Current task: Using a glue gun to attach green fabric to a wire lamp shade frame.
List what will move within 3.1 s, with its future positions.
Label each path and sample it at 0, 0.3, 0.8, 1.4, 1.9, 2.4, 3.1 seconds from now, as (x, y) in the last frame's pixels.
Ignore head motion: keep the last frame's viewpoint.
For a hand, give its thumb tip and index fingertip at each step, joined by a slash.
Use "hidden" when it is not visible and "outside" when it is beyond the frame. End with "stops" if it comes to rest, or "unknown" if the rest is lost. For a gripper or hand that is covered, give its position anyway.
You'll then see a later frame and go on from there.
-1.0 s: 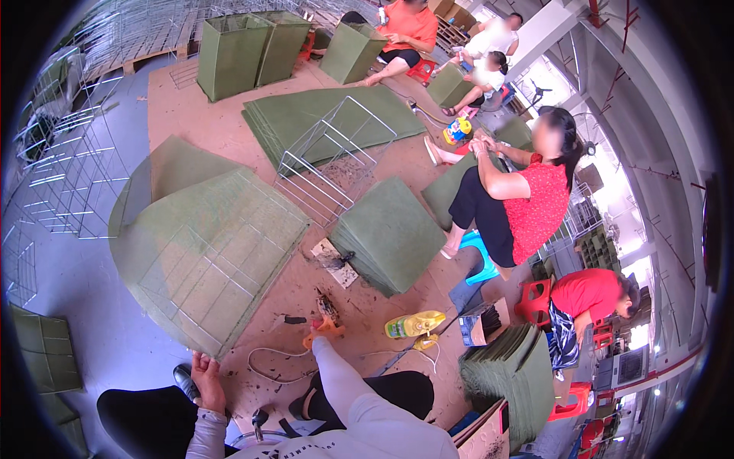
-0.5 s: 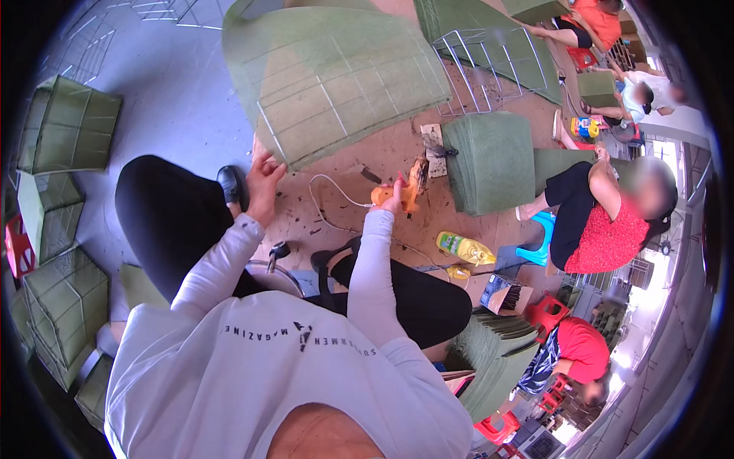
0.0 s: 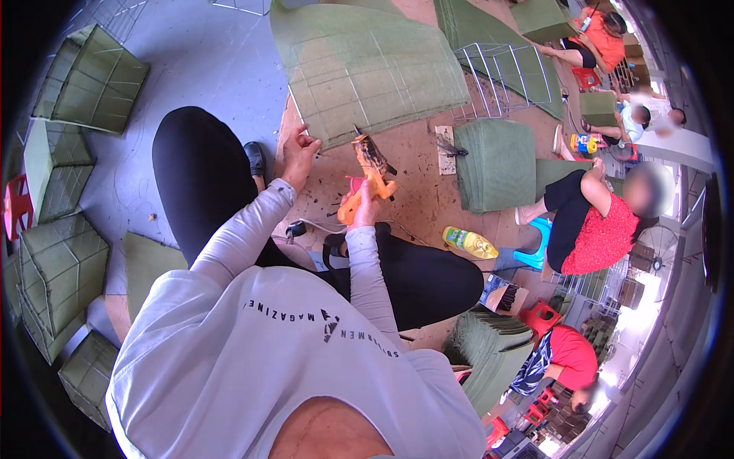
orange hot glue gun: (372, 174) (360, 181) (409, 159) (397, 162) (352, 178) (355, 177) (407, 170)
right hand: (368, 180)/(360, 184) (358, 186)/(350, 191) (406, 157)/(396, 159) (390, 161)/(385, 163) (344, 187)/(341, 191) (348, 185)/(344, 190) (403, 163)/(393, 166)

